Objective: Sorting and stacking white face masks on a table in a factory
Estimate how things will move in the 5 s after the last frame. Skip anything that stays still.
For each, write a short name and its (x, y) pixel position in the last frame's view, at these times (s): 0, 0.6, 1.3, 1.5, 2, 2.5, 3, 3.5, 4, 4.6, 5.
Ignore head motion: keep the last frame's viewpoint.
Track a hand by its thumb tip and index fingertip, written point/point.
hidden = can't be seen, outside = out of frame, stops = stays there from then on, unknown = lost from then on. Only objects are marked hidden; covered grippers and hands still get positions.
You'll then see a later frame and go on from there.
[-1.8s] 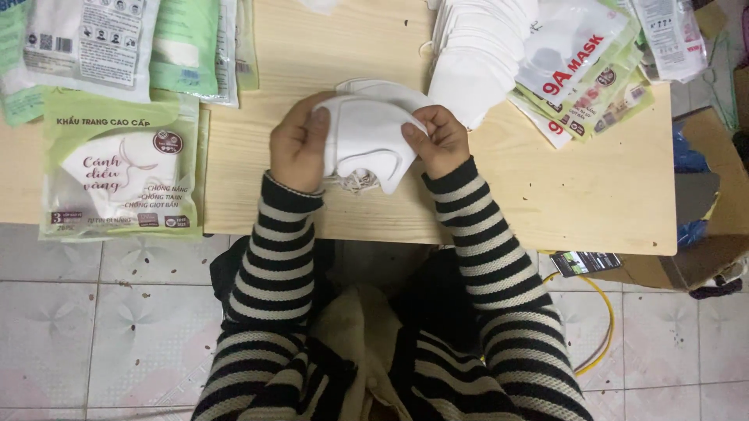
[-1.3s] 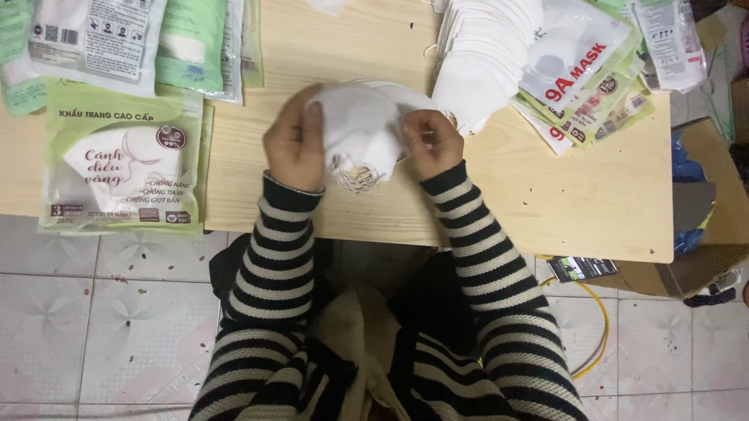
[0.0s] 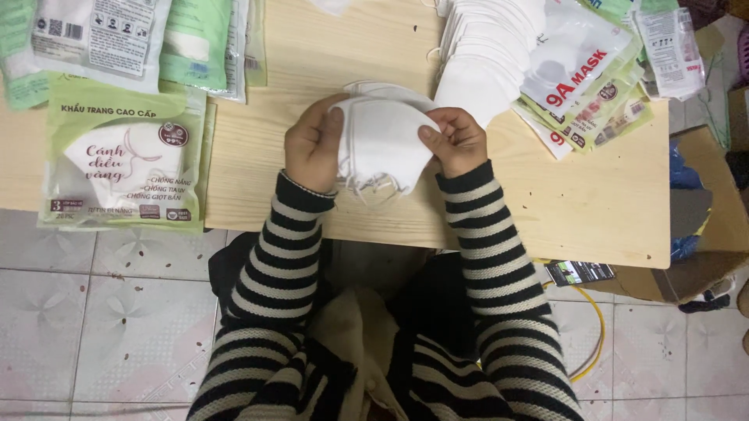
stack of white face masks: (372, 143) (383, 147) (387, 150) (391, 154) (399, 160) (300, 91) (302, 89) (300, 85) (333, 117) (378, 142) (367, 146)
white face mask: hidden hidden hidden hidden hidden (370, 134) (370, 134) (382, 134) (413, 131) (395, 135) (415, 136)
left hand: (338, 111)/(349, 97) (350, 115)/(358, 104) (353, 120)/(357, 97) (362, 122)/(365, 98) (382, 144)/(385, 109) (263, 95)/(254, 73) (275, 98)/(276, 81) (283, 101)/(292, 84) (312, 110)/(314, 93) (357, 118)/(368, 132) (359, 122)/(367, 120)
right hand: (422, 127)/(432, 115) (413, 128)/(421, 119) (397, 139)/(421, 111) (399, 136)/(416, 116) (408, 130)/(422, 120) (383, 145)/(399, 101) (391, 142)/(400, 112) (423, 125)/(420, 123) (455, 118)/(465, 114) (434, 122)/(439, 118) (454, 122)/(464, 121)

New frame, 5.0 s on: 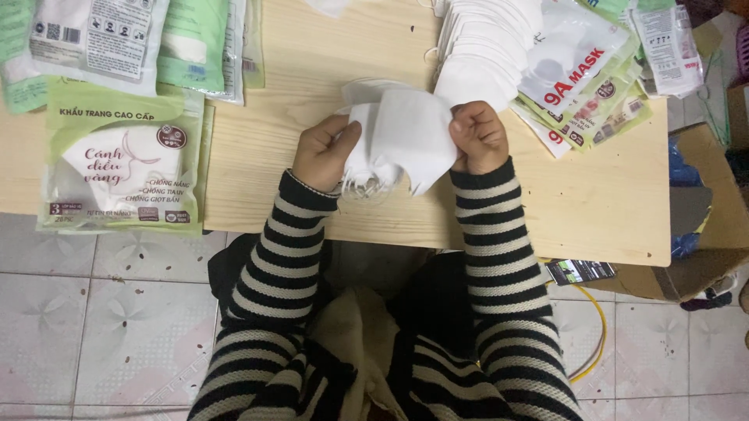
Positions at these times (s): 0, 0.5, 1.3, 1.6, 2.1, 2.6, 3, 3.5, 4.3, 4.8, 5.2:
stack of white face masks: (365, 146) (366, 131) (326, 127) (316, 121) (374, 147) (375, 146) (380, 146) (313, 107) (353, 127) (379, 147) (334, 124)
white face mask: hidden hidden (395, 126) (422, 112) (387, 141) hidden hidden hidden hidden hidden hidden
white face mask: hidden hidden hidden hidden hidden hidden hidden (391, 121) (432, 103) (373, 140) hidden
left hand: (357, 122)/(365, 120) (337, 111)/(340, 110) (295, 113)/(270, 65) (283, 110)/(299, 99) (357, 116)/(368, 120) (337, 119)/(351, 123) (339, 101)/(358, 119) (262, 90)/(274, 87) (300, 117)/(320, 104) (339, 119)/(337, 117) (283, 105)/(281, 86)
right hand: (452, 121)/(462, 119) (425, 118)/(429, 111) (419, 117)/(420, 109) (459, 105)/(465, 100) (421, 126)/(422, 118) (429, 116)/(427, 111) (434, 119)/(431, 116) (389, 131)/(410, 99) (461, 104)/(461, 95) (412, 114)/(408, 117) (374, 110)/(391, 69)

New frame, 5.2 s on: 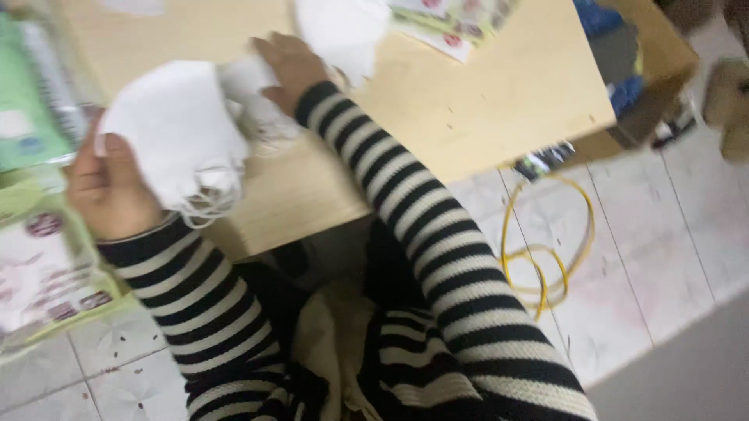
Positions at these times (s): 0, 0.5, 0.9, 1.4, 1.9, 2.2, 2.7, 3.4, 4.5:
stack of white face masks: (176, 134) (257, 172) (281, 169) (268, 180) stops
stack of white face masks: hidden hidden hidden (282, 117) (265, 136) (206, 122) (194, 119) (165, 126) (142, 110)
left hand: (114, 138)/(109, 116) (219, 150)/(224, 130) (249, 145)/(247, 140) (194, 109)/(205, 105) (212, 118)/(218, 101) (159, 118)/(163, 103) (121, 123)/(132, 112) (114, 128)/(125, 108) (71, 130)/(67, 102)
right hand: (262, 93)/(255, 41) (276, 79)/(268, 49) (283, 49)/(284, 44) (290, 73)/(288, 60) (278, 93)/(278, 88) (274, 68)/(277, 68) (278, 97)/(267, 38) (290, 18)/(300, 21) (285, 83)/(277, 84)

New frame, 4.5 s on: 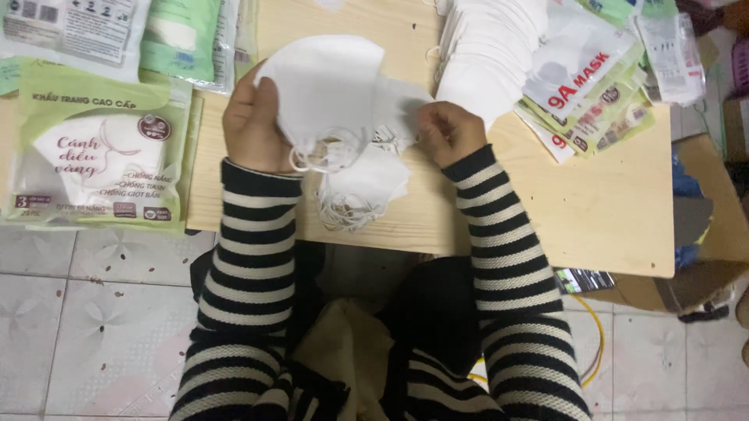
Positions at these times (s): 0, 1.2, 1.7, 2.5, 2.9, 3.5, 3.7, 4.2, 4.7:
stack of white face masks: (322, 94) (324, 151) (296, 129) (232, 80) (287, 125) (376, 144) (367, 147) (389, 154) (331, 103)
white face mask: (400, 108) (400, 108) (400, 108) (400, 108) (400, 108) (480, 112) (424, 149) (398, 154) hidden
left hand: (268, 84)/(274, 62) (302, 168)/(313, 148) unknown
right hand: (427, 121)/(419, 119) (593, 271)/(619, 264) (589, 283)/(614, 280) (464, 150)/(464, 137) (395, 119)/(411, 74) (498, 108)/(519, 84) (435, 141)/(449, 105) (412, 135)/(422, 109) (397, 114)/(413, 75)

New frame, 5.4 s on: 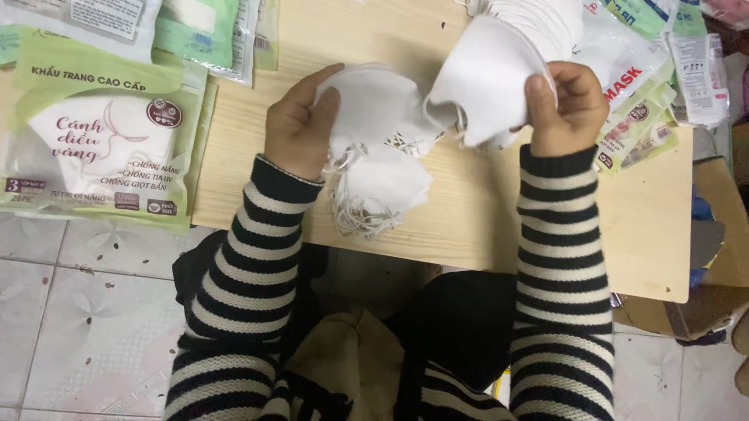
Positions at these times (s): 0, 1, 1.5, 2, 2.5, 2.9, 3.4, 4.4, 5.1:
stack of white face masks: (365, 108) (348, 94) (338, 84) (350, 88) (377, 107) (328, 81) (330, 83) (388, 127) (335, 91)
white face mask: hidden hidden (416, 108) (444, 97) (388, 111) hidden hidden hidden hidden
white face mask: hidden hidden hidden hidden hidden (408, 111) (424, 100) (404, 135) hidden
left hand: (333, 92)/(341, 69) (294, 77)/(282, 38) (296, 82)/(295, 59) (329, 87)/(334, 77) (347, 95)/(355, 98) (287, 71)/(295, 69) (297, 74)/(310, 78) (366, 109)/(370, 100) (274, 71)/(288, 76)
right hand: (529, 77)/(534, 79) (442, 99)/(444, 92) (427, 113)/(443, 83) (478, 90)/(488, 90) (433, 102)/(435, 99) (417, 122)/(444, 77) (464, 82)/(466, 86) (435, 108)/(441, 105) (414, 119)/(440, 77)

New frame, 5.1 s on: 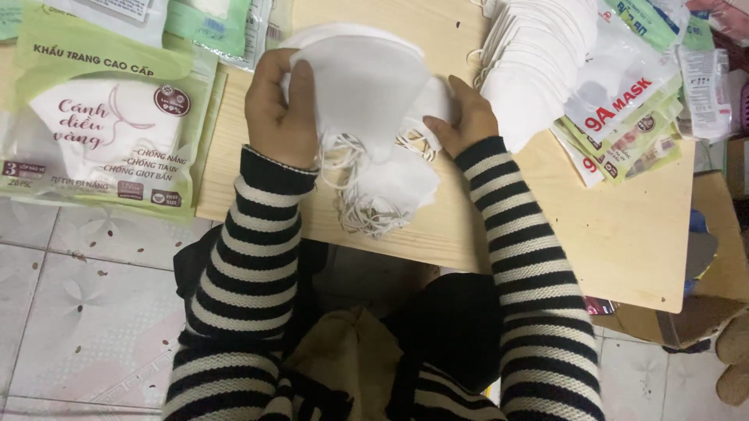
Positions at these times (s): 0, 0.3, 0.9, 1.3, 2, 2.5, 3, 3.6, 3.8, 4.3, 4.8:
stack of white face masks: (357, 88) (375, 102) (382, 101) (393, 116) (355, 77) (390, 112) (396, 138) (349, 68) (356, 73) (369, 87) (362, 83)
white face mask: (431, 108) (445, 106) (487, 81) (405, 124) hidden hidden hidden hidden hidden hidden hidden
white face mask: hidden hidden hidden hidden (423, 103) (506, 85) (435, 157) hidden hidden hidden hidden
left hand: (297, 64)/(310, 69) (316, 77)/(321, 53) (350, 99)/(365, 87) (370, 98)/(374, 97) (307, 61)/(316, 58) (357, 90)/(364, 87) (382, 114)/(388, 120) (290, 52)/(302, 62) (293, 55)/(303, 62) (311, 64)/(324, 66) (313, 62)/(322, 67)
right hand: (427, 119)/(454, 78) (433, 117)/(456, 83) (515, 84)/(527, 79) (436, 108)/(442, 108) (422, 109)/(443, 68) (548, 80)/(552, 81) (462, 132)/(468, 121) (456, 112)/(455, 109) (421, 118)/(433, 82) (416, 122)/(447, 76) (456, 100)/(450, 82)

